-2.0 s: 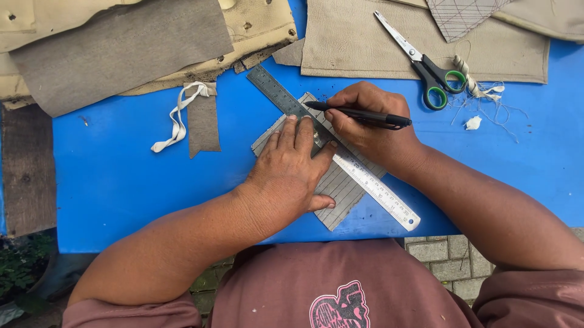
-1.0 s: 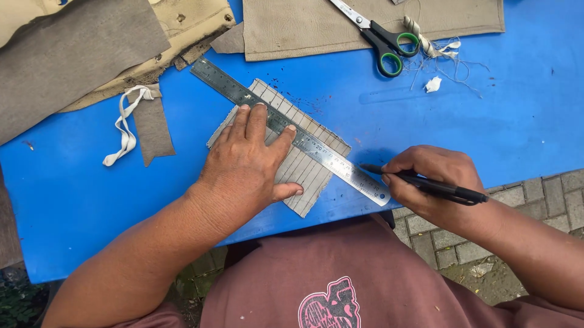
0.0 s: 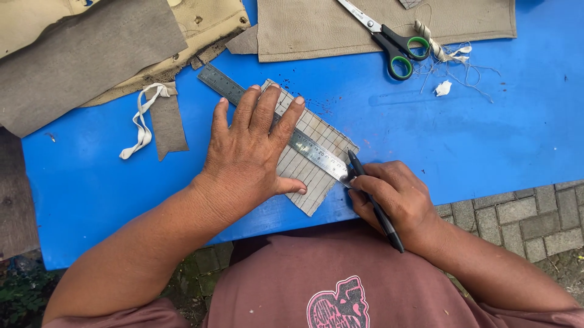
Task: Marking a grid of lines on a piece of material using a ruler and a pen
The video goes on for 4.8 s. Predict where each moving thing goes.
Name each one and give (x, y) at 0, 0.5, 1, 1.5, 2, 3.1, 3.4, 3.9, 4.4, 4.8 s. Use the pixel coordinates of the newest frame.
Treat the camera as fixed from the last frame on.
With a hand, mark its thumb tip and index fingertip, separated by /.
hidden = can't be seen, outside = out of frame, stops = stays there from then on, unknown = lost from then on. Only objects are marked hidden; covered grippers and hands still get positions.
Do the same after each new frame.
steel ruler: (290, 135) (287, 134) (285, 136) (282, 136) (285, 138) (289, 143) (289, 140) (288, 137) (317, 99) (268, 143)
black pen: (375, 200) (374, 200) (372, 205) (372, 204) (392, 191) (310, 123) (383, 174) (375, 197) (420, 175) (365, 199)
left hand: (302, 193)/(299, 100) (308, 217)/(282, 153) (309, 208)/(279, 139) (309, 207)/(281, 141) (307, 207)/(299, 151) (305, 208)/(296, 153) (305, 207)/(298, 150) (306, 205)/(294, 145) (298, 222)/(268, 170) (302, 217)/(270, 163)
right hand: (353, 189)/(355, 182) (351, 189)/(353, 182) (348, 195)/(350, 189) (350, 193)/(351, 188) (360, 182)/(362, 175) (283, 121)/(281, 118) (350, 170)/(352, 166) (349, 194)/(355, 181) (385, 177)/(398, 159) (341, 193)/(345, 186)

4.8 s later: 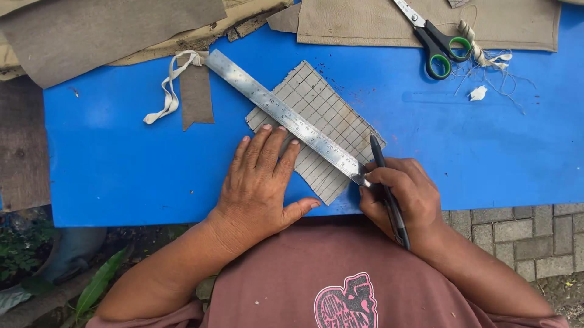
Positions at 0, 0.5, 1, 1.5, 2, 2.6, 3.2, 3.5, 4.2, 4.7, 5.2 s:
steel ruler: (297, 125) (293, 123) (293, 122) (295, 123) (302, 130) (300, 131) (300, 131) (301, 131) (294, 125) (320, 114) (303, 122)
black pen: (390, 192) (378, 198) (376, 202) (380, 200) (389, 143) (321, 99) (319, 101) (354, 141) (380, 188) (443, 166) (399, 186)
left hand: (321, 204)/(296, 145) (317, 198)/(293, 135) (318, 197)/(295, 133) (317, 202)/(312, 140) (319, 200)/(309, 143) (318, 199)/(307, 143) (319, 198)/(307, 142) (318, 197)/(307, 143) (317, 198)/(301, 144) (330, 196)/(314, 136) (326, 190)/(309, 143)
right hand: (364, 184)/(371, 177) (358, 182)/(361, 184) (351, 193)/(357, 190) (349, 194)/(360, 187) (350, 144)/(348, 138) (295, 98)/(292, 92) (295, 98)/(289, 95) (327, 137)/(325, 130) (354, 193)/(366, 180) (409, 174)/(424, 160) (373, 188)/(383, 181)

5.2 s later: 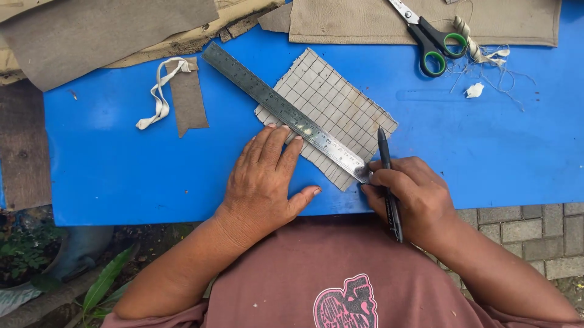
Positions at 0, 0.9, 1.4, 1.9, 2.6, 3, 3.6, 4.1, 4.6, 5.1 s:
steel ruler: (294, 120) (294, 120) (295, 120) (304, 126) (302, 128) (302, 128) (301, 125) (296, 124) (285, 126) (282, 124)
black pen: (391, 184) (390, 189) (389, 190) (404, 138) (325, 105) (322, 106) (408, 176) (388, 196) (384, 197) (379, 200)
left hand: (318, 188)/(299, 141) (321, 187)/(304, 133) (322, 188)/(304, 133) (321, 189)/(307, 133) (318, 188)/(305, 134) (319, 190)/(305, 134) (318, 187)/(305, 133) (318, 188)/(303, 127) (320, 187)/(293, 127) (306, 189)/(289, 141)
right hand: (365, 186)/(374, 179) (370, 184)/(375, 182) (365, 187)/(373, 183) (374, 131)/(385, 115) (300, 106)/(297, 96) (297, 106)/(296, 97) (378, 171)/(377, 163) (363, 191)/(370, 179) (354, 195)/(364, 183) (348, 195)/(357, 189)

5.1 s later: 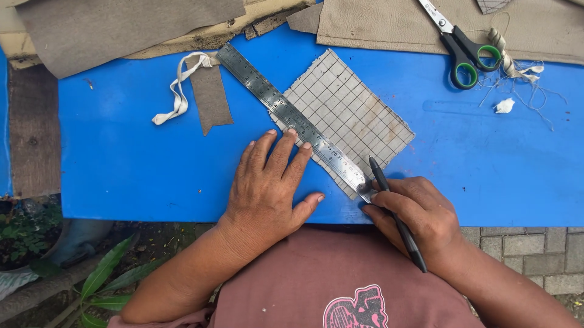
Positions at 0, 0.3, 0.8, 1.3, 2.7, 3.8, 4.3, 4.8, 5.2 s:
steel ruler: (301, 128) (301, 128) (302, 129) (302, 131) (303, 136) (303, 136) (302, 132) (294, 142) (384, 93)
black pen: (398, 214) (399, 215) (398, 215) (398, 215) (339, 117) (324, 122) (434, 220) (392, 200) (491, 167)
grey grid-marked material piece: (341, 123) (341, 123) (341, 123) (341, 123) (341, 123) (341, 123) (341, 123) (341, 123) (359, 134)
left hand: (321, 196)/(308, 146) (322, 196)/(308, 147) (322, 195)/(311, 148) (323, 194)/(313, 148) (323, 202)/(322, 153) (323, 203)/(323, 151) (323, 198)/(324, 151) (292, 170)/(283, 134) (316, 136)/(294, 101)
right hand: (365, 206)/(376, 200) (367, 206)/(376, 200) (365, 208)/(375, 202) (367, 207)/(376, 202) (314, 114)/(308, 105) (301, 115)/(297, 111) (400, 204)/(399, 200) (373, 201)/(377, 187) (450, 172)/(467, 153)

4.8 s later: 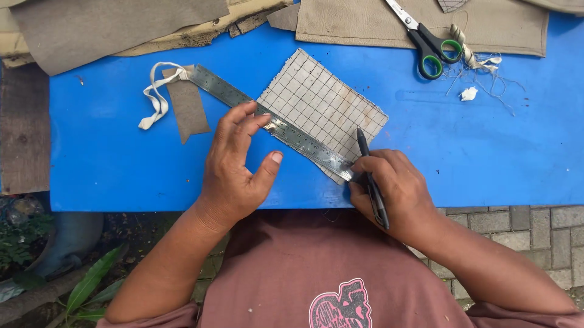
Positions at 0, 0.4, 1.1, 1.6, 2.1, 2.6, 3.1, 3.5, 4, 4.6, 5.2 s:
steel ruler: (278, 128) (360, 81) (376, 57) (400, 60) (320, 102) (326, 99) (324, 101) (324, 102) (333, 109) (319, 100) (318, 99)
black pen: (372, 179) (459, 143) (475, 127) (487, 129) (423, 169) (425, 162) (429, 162) (428, 161) (436, 146) (369, 132) (369, 131)
grey grid-marked material piece: (319, 115) (340, 122) (335, 116) (343, 141) (330, 140) stops
left hand: (276, 151)/(267, 117) (300, 124)/(278, 91) (295, 82)/(306, 61) (305, 159)/(327, 107) (334, 183)/(325, 121) (337, 183)/(328, 112) (336, 182)/(324, 108) (333, 183)/(327, 106) (334, 184)/(321, 109) (319, 153)/(299, 84) (303, 145)/(300, 100)
right hand: (355, 183)/(357, 167) (424, 151)/(437, 132) (436, 132)/(458, 115) (449, 136)/(474, 117) (396, 165)/(407, 160) (401, 156)/(407, 152) (404, 157)/(410, 152) (404, 155)/(406, 154) (408, 141)/(409, 135) (348, 131)/(346, 124) (350, 123)/(344, 122)

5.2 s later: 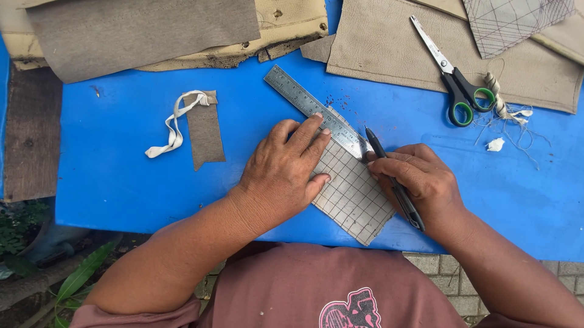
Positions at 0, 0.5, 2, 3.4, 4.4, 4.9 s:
steel ruler: (345, 137) (345, 139) (354, 148) (416, 131) (364, 108) (364, 108)
black pen: (395, 179) (395, 180) (406, 153) (470, 168) (440, 119) (425, 147)
grey grid-marked material piece: (348, 177) (348, 177) (348, 177) (348, 173) (366, 144) (343, 157)
left hand: (322, 178)/(326, 135) (324, 177)/(327, 139) (343, 193)/(343, 143) (329, 162)/(322, 121) (343, 137)/(350, 116) (315, 116)/(320, 110)
right hand: (375, 166)/(370, 167) (374, 166)/(369, 167) (375, 141)/(377, 137) (448, 165)/(454, 155) (385, 122)/(405, 99) (380, 148)/(388, 128)

